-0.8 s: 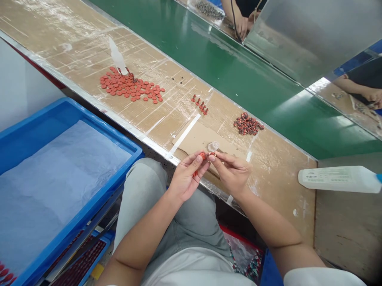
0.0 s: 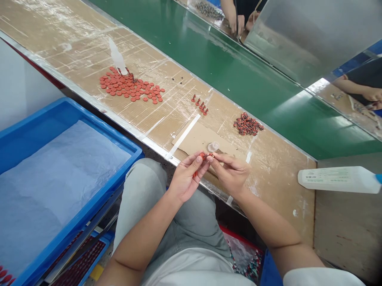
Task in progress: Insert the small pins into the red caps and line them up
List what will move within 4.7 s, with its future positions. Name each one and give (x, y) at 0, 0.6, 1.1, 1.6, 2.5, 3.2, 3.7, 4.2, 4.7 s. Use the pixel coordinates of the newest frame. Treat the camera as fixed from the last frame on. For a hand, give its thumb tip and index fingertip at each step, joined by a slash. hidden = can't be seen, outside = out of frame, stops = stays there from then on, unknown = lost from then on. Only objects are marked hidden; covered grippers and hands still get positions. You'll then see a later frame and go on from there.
small red-black pin: (209, 155) (209, 155) (209, 155) (207, 156) (209, 155) (209, 154) (210, 153) (212, 156) (213, 164)
round red cap: (202, 156) (202, 157) (202, 157) (202, 156) (203, 157) (204, 158) (204, 159) (206, 162) (206, 169)
left hand: (201, 158)/(201, 154) (201, 158)/(201, 154) (201, 159)/(200, 154) (202, 159)/(201, 155) (202, 160)/(201, 155) (203, 160)/(202, 155) (203, 161)/(202, 155) (205, 163)/(202, 159) (205, 169)/(201, 166)
right hand: (210, 162)/(214, 155) (209, 161)/(212, 156) (209, 161)/(213, 155) (208, 162)/(210, 156) (209, 160)/(211, 154) (210, 159)/(212, 151) (210, 158)/(211, 150) (211, 160)/(213, 155) (211, 167)/(212, 163)

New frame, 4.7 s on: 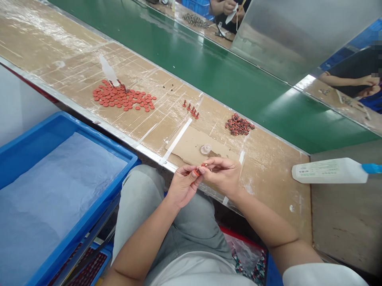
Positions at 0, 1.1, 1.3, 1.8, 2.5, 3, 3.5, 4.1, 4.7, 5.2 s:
small red-black pin: (203, 166) (202, 163) (203, 162) (203, 163) (203, 160) (211, 123) (200, 118) stops
round red cap: (196, 172) (194, 170) (196, 167) (197, 166) (197, 162) (205, 125) (198, 120) stops
handful of red caps: hidden hidden (192, 181) hidden hidden (174, 171) (169, 169) (171, 172) (179, 176) (185, 181)
left hand: (196, 172)/(193, 169) (195, 169)/(192, 167) (194, 166)/(192, 164) (196, 168)/(192, 164) (193, 168)/(190, 161) (167, 152)/(179, 150) (159, 152)/(175, 146) (161, 153)/(177, 145) (180, 156)/(186, 156) (193, 164)/(198, 161)
right hand: (200, 169)/(202, 165) (200, 169)/(203, 162) (202, 169)/(205, 161) (202, 167)/(204, 164) (203, 164)/(204, 160) (209, 125)/(209, 124) (200, 119)/(202, 117) (175, 171)/(169, 165) (187, 162)/(184, 163) (197, 167)/(189, 157)

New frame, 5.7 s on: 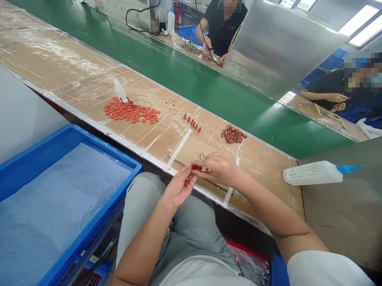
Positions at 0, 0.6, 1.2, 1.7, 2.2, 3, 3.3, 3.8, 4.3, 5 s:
small red-black pin: hidden hidden (221, 134) (216, 136) (216, 143) (218, 148) (217, 146) (213, 149) stops
right hand: (196, 172)/(194, 165) (200, 167)/(198, 160) (221, 135)/(222, 137) (216, 138)/(216, 137) (217, 143)/(213, 143) (215, 149)/(214, 146) (218, 148)/(218, 144) (215, 151)/(215, 147) (211, 153)/(212, 150) (211, 153)/(211, 150)

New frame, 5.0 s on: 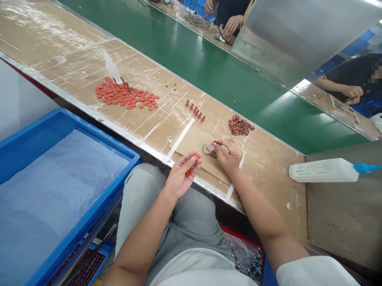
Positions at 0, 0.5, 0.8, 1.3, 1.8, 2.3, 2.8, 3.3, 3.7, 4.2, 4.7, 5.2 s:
small red-black pin: (215, 143) (220, 140) (223, 139) (214, 159) (210, 160) (209, 160) (207, 160) (207, 160) (206, 159) (206, 160) (207, 161) (208, 163)
round red cap: (196, 156) (197, 157) (197, 158) (201, 160) (201, 161) (200, 160) (200, 161) (200, 160) (200, 161) (200, 161) (201, 161) (203, 163)
handful of red caps: (188, 173) (189, 174) (190, 175) (194, 178) (193, 179) (193, 178) (193, 178) (194, 178) (194, 179) hidden hidden hidden
left hand: (195, 159)/(195, 153) (196, 160)/(195, 154) (196, 159)/(195, 154) (202, 163)/(200, 157) (201, 164)/(199, 158) (201, 164)/(199, 158) (201, 163)/(199, 158) (201, 163)/(198, 159) (201, 163)/(199, 158) (201, 164)/(198, 159) (201, 166)/(199, 159) (204, 169)/(201, 161)
right hand: (215, 146)/(216, 142) (221, 144)/(223, 138) (224, 143)/(226, 138) (212, 164)/(215, 158) (209, 165)/(212, 159) (208, 166)/(212, 160) (208, 166)/(210, 161) stops

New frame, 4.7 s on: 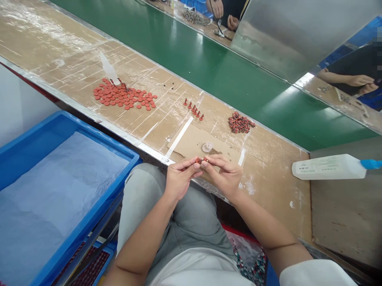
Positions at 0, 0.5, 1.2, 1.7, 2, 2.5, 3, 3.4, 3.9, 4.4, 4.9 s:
small red-black pin: (204, 160) (206, 162) (208, 164) (209, 163) (209, 162) (208, 162) (211, 165) (214, 169) (214, 164) (215, 160) (215, 160)
round red cap: (198, 160) (200, 162) (203, 164) (203, 165) (203, 166) (202, 166) (204, 171) (208, 177) (207, 170) (208, 163) (207, 163)
left hand: (199, 165)/(196, 158) (202, 168)/(199, 160) (204, 172)/(202, 165) (205, 172)/(201, 163) (205, 172)/(200, 163) (204, 173)/(199, 163) (204, 173)/(201, 166) (206, 177)/(202, 171) (206, 173)/(202, 164) stops
right hand: (204, 166)/(206, 160) (205, 167)/(207, 161) (207, 170)/(209, 165) (207, 169)/(210, 161) (207, 168)/(212, 160) (207, 166)/(210, 160) (208, 169)/(211, 163) (209, 172)/(211, 168) (210, 168)/(214, 164) (211, 166)/(214, 161) (211, 164)/(215, 161)

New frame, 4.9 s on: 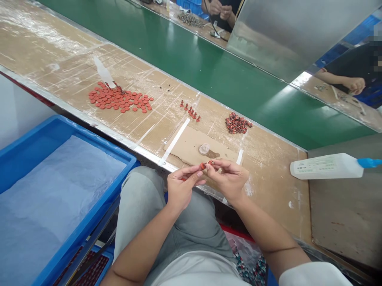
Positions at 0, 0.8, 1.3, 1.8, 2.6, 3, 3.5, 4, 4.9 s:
small red-black pin: (209, 163) (208, 171) (218, 156) (207, 121) (202, 119) stops
round red cap: (202, 166) (201, 176) (211, 161) (202, 124) (193, 124) (193, 124) (193, 124) (193, 124) hidden
handful of red caps: hidden hidden hidden (172, 174) (168, 173) (170, 174) (168, 172) (160, 171) (144, 168)
round red cap: hidden hidden hidden hidden hidden (174, 175) (178, 171) (188, 162) (161, 128)
left hand: (202, 174)/(198, 168) (202, 177)/(196, 174) (190, 165)/(189, 162) (167, 158)/(176, 154) (158, 157)/(170, 148) (164, 158)/(176, 150) (170, 160)/(180, 152) (185, 166)/(184, 156) (142, 155)/(145, 145)
right hand: (207, 166)/(211, 163) (204, 174)/(210, 168) (216, 159)/(219, 153) (204, 124)/(208, 116) (204, 124)/(205, 119) (176, 181)/(168, 172) (182, 172)/(181, 161) (190, 163)/(193, 158) (160, 129)/(163, 127)

